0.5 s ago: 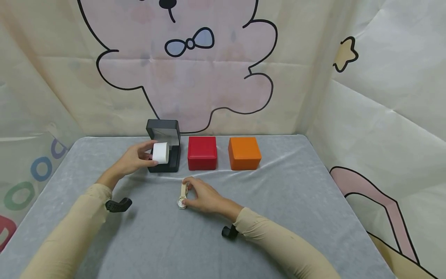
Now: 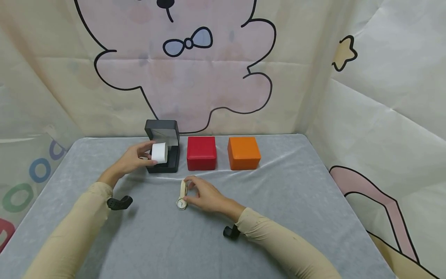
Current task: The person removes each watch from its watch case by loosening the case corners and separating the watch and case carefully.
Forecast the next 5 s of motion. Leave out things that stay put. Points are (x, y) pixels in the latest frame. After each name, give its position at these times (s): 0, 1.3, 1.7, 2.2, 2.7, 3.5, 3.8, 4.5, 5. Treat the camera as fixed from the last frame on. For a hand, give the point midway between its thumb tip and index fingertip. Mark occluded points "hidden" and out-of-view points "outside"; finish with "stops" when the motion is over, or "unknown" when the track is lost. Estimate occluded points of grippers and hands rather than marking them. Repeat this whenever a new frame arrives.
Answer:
left hand: (158, 151) (161, 152) (161, 152) (163, 153) (162, 155) (163, 155) (161, 152) (172, 152) (187, 150)
right hand: (185, 192) (190, 192) (191, 192) (193, 191) (193, 191) (197, 188) (202, 184) (217, 167) (219, 163)

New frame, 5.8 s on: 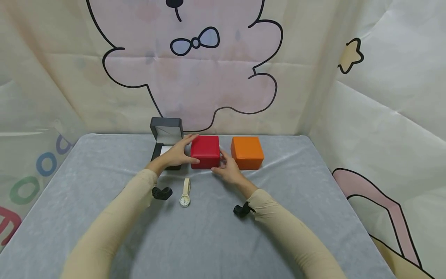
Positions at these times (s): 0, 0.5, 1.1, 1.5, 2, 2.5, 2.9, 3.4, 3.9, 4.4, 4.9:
left hand: (201, 147) (202, 147) (202, 147) (202, 146) (202, 145) (202, 140) (201, 137) (201, 132) (199, 127) (197, 128) (193, 136)

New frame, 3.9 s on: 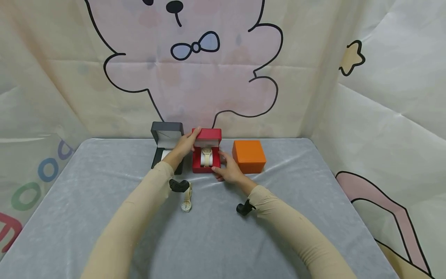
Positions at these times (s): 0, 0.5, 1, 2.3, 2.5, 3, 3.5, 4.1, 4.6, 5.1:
left hand: (200, 130) (198, 132) (194, 140) (203, 150) (202, 146) (204, 150) (206, 155) stops

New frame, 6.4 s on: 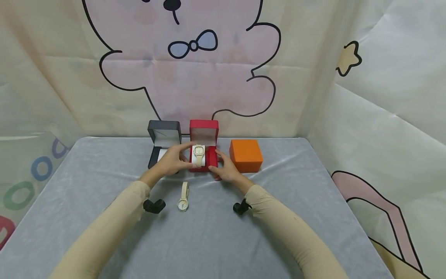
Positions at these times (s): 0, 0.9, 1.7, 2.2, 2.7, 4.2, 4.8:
cream watch with squarish dial: (199, 154) (198, 159) (202, 167) (205, 172) (210, 174) stops
white watch cushion: (198, 156) (197, 161) (201, 170) (204, 174) (209, 176) stops
left hand: (198, 155) (197, 161) (200, 169) (203, 174) (207, 177) stops
right hand: (215, 159) (217, 162) (216, 166) (211, 173) (207, 176) stops

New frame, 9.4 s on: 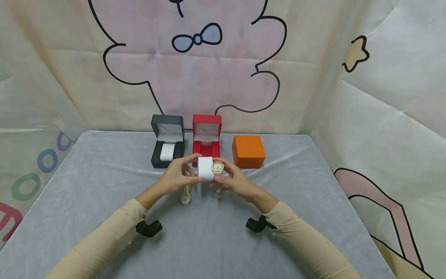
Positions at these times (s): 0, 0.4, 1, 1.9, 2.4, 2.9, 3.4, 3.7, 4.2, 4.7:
cream watch with squarish dial: (218, 167) (217, 168) (221, 175) (226, 179) (228, 188) stops
white watch cushion: (206, 168) (205, 168) (203, 166) (201, 165) (206, 162) (205, 162) (204, 162) (205, 162) (205, 161) (205, 158)
left hand: (205, 168) (205, 167) (203, 166) (201, 164) (206, 162) (206, 161) (204, 161) (204, 161) stops
right hand: (215, 169) (217, 166) (223, 166) (228, 168) (227, 179) (226, 179) (227, 177) stops

